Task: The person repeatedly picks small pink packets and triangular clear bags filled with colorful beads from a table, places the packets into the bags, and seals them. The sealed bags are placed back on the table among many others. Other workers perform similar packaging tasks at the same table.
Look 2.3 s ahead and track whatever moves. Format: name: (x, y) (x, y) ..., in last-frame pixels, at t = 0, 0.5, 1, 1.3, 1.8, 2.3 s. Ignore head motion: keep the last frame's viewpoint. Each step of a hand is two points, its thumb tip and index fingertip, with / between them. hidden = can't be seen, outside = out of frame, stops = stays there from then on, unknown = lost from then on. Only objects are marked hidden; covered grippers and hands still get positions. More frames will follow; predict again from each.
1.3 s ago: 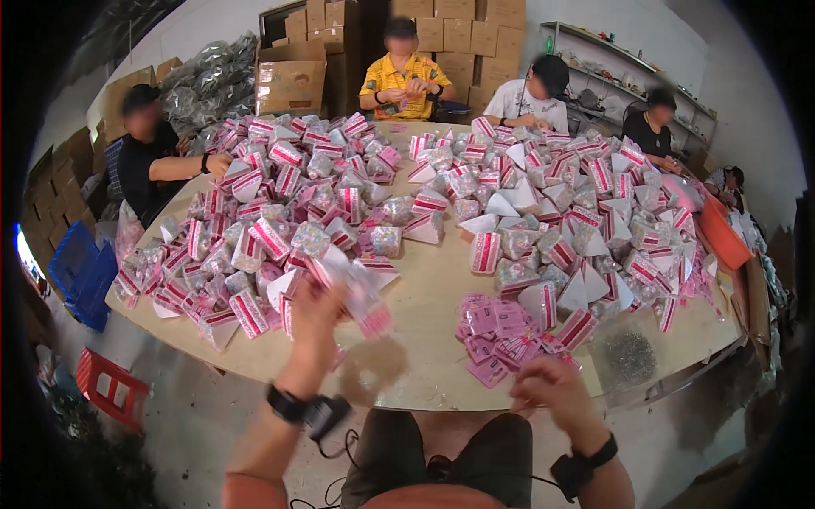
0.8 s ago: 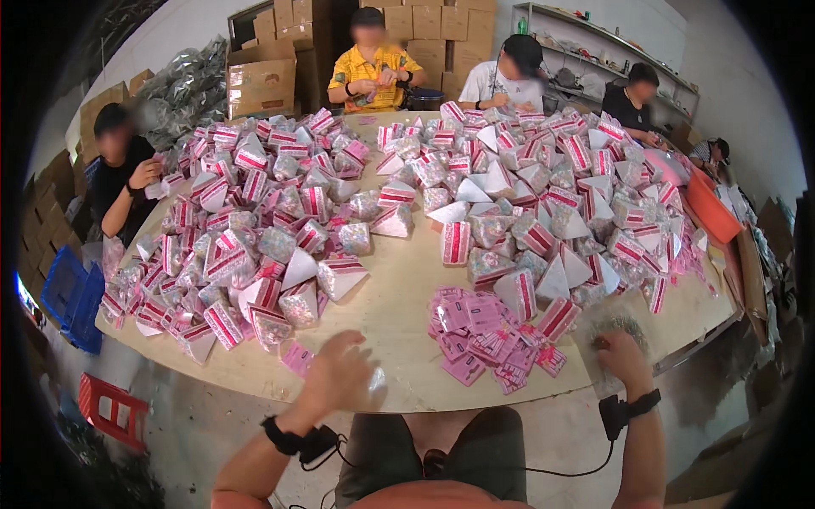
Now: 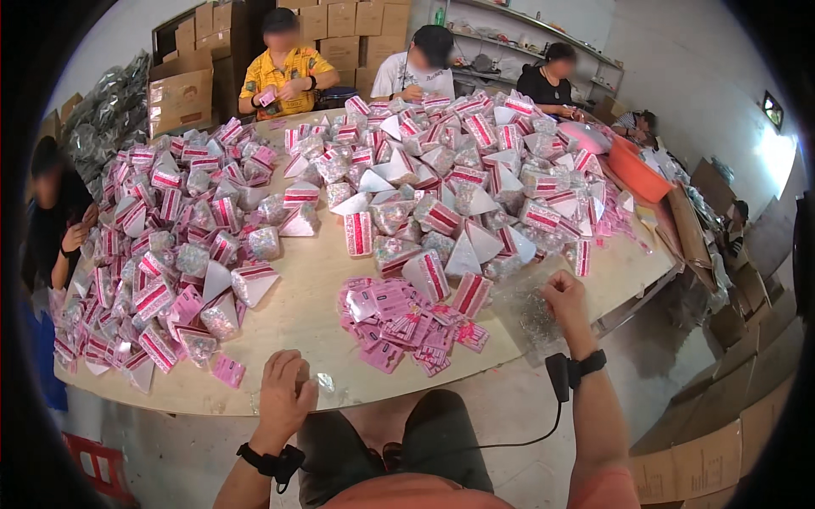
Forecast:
small metal fastener: hidden hidden (551, 300) (563, 306) (553, 307) (507, 333)
left hand: (310, 385)/(303, 364) (310, 384)/(303, 365) (308, 385)/(302, 363) (307, 385)/(300, 363) (307, 384)/(301, 363) (324, 355)/(316, 341)
right hand: (543, 289)/(548, 292) (547, 297)/(549, 299) (558, 299)/(559, 299) (559, 297)/(558, 299) (562, 296)/(560, 298) (513, 317)/(511, 318)

